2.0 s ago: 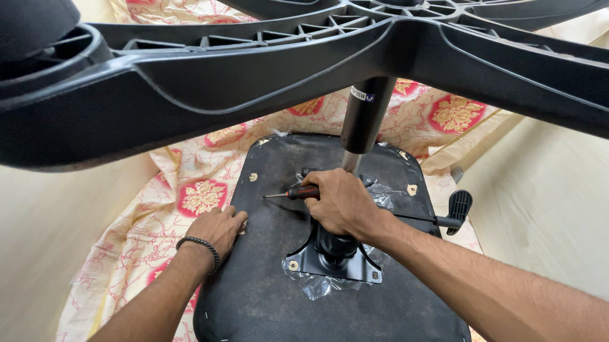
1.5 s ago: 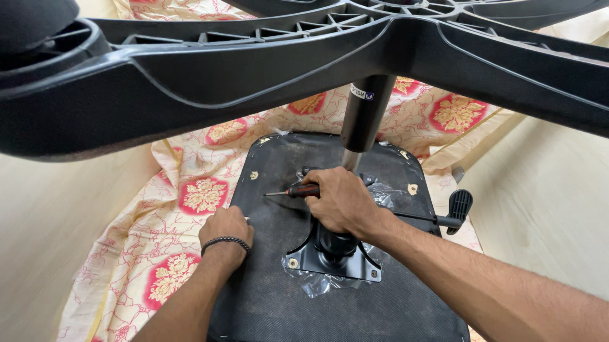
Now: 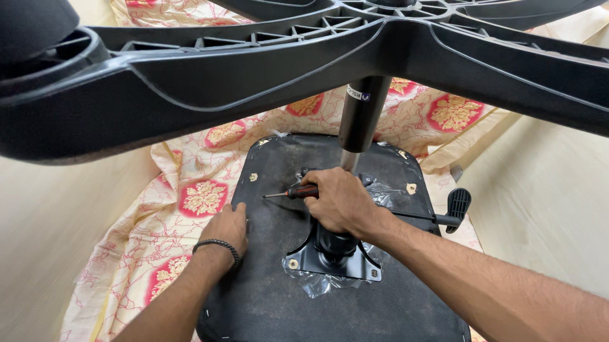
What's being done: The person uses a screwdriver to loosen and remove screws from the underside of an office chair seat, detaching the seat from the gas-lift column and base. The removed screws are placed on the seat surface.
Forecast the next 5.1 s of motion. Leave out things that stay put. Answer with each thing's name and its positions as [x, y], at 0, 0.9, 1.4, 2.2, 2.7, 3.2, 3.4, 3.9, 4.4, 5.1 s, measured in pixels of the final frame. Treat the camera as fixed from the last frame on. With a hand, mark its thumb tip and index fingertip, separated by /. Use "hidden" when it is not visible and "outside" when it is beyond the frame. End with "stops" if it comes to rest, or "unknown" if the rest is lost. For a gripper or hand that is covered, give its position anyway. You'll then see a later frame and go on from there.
left hand: [241, 229]/[238, 214] [238, 226]/[233, 222] [241, 230]/[236, 225] [239, 226]/[233, 221] [231, 234]/[232, 224] [234, 232]/[241, 217] [240, 225]/[240, 218] [240, 232]/[232, 226] [241, 232]/[231, 229] [247, 232]/[238, 230]

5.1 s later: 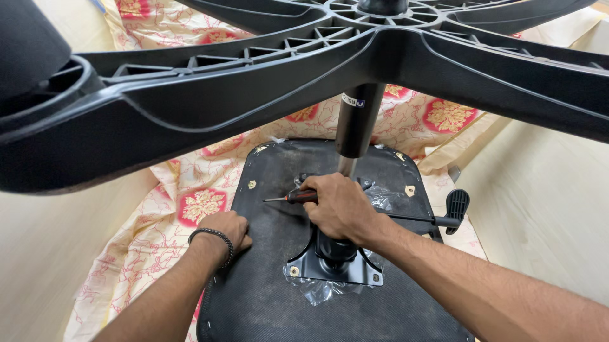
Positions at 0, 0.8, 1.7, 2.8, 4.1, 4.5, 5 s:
red and black screwdriver: [295, 198] [295, 191] [297, 196] [297, 188] [296, 196] [285, 220] [268, 261]
left hand: [246, 240]/[237, 238] [243, 238]/[235, 234] [240, 242]/[235, 234] [247, 233]/[241, 233] [241, 237]/[227, 231] [235, 243]/[232, 236] [233, 242]/[235, 235]
right hand: [308, 204]/[304, 193] [309, 199]/[308, 193] [310, 203]/[306, 193] [308, 196]/[305, 185] [308, 204]/[305, 193] [300, 225]/[302, 218] [281, 280]/[292, 263]

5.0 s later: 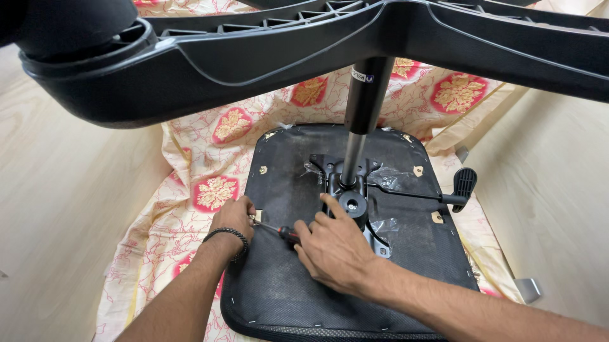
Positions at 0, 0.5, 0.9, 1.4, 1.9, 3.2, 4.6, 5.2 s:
red and black screwdriver: [285, 233] [283, 245] [283, 234] [281, 236] [282, 237] [286, 229] [286, 234] [283, 244]
left hand: [248, 221]/[249, 215] [248, 220]/[252, 213] [245, 221]/[252, 215] [250, 225]/[251, 217] [248, 221]/[252, 215] [221, 212]/[227, 210] [222, 203]/[233, 208] [241, 229]/[240, 219]
right hand: [298, 250]/[308, 235] [291, 262]/[308, 252] [288, 246]/[303, 241] [283, 248]/[293, 238] [284, 247]/[295, 239] [293, 247]/[297, 240] [289, 252]/[296, 232] [289, 258]/[289, 242]

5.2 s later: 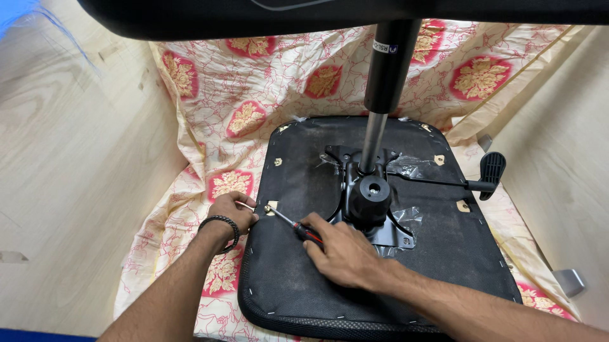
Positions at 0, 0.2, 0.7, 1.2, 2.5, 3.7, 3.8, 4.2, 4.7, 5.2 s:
red and black screwdriver: [301, 229] [302, 224] [284, 246] [301, 225] [298, 223] [307, 212] [312, 211] [307, 210] [314, 195] [312, 158]
left hand: [256, 218]/[255, 208] [249, 218]/[252, 211] [228, 205]/[236, 210] [248, 203]/[255, 204] [232, 185]/[251, 207] [248, 199]/[253, 195] [268, 212]/[263, 202] [261, 206]/[263, 196] [266, 202]/[260, 202] [272, 206]/[268, 203]
right hand: [307, 243]/[306, 227] [307, 240]/[311, 227] [297, 263]/[309, 250] [308, 241]/[323, 225] [304, 243]/[316, 238] [312, 234]/[330, 230] [315, 228]/[330, 228] [315, 227]/[331, 228] [323, 216]/[340, 212] [328, 182]/[338, 169]

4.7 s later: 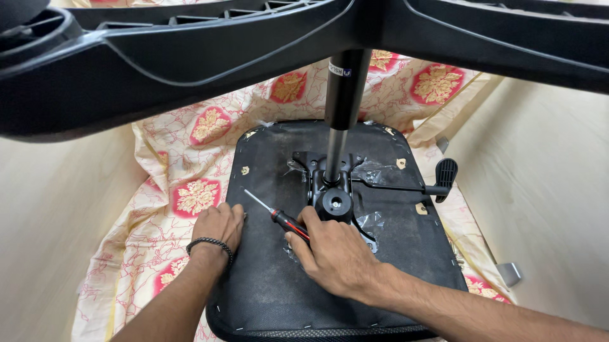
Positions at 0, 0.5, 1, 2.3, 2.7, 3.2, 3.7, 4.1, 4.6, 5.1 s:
red and black screwdriver: [280, 218] [275, 186] [278, 177] [279, 173] [279, 176] stops
right hand: [289, 239]/[306, 233] [291, 209]/[301, 195] [286, 196]/[302, 184] [287, 193]/[304, 188] [286, 195]/[304, 188] stops

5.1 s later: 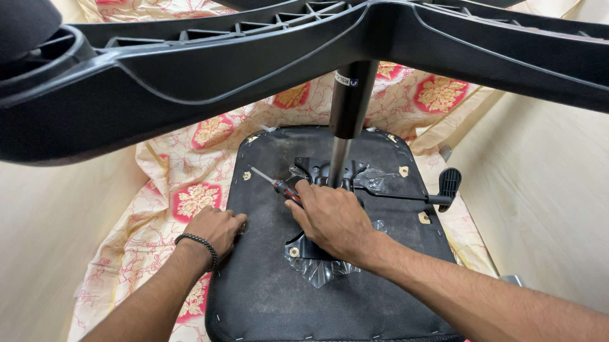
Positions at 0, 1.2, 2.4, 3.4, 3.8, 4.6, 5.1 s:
red and black screwdriver: [282, 187] [283, 186] [283, 188] [283, 189] [279, 210] [258, 212] [254, 212]
right hand: [287, 206]/[305, 200] [287, 205]/[305, 197] [289, 207]/[304, 200] [290, 208]/[306, 202] [288, 216]/[298, 207] [266, 209]/[284, 207] [262, 207]/[291, 214]

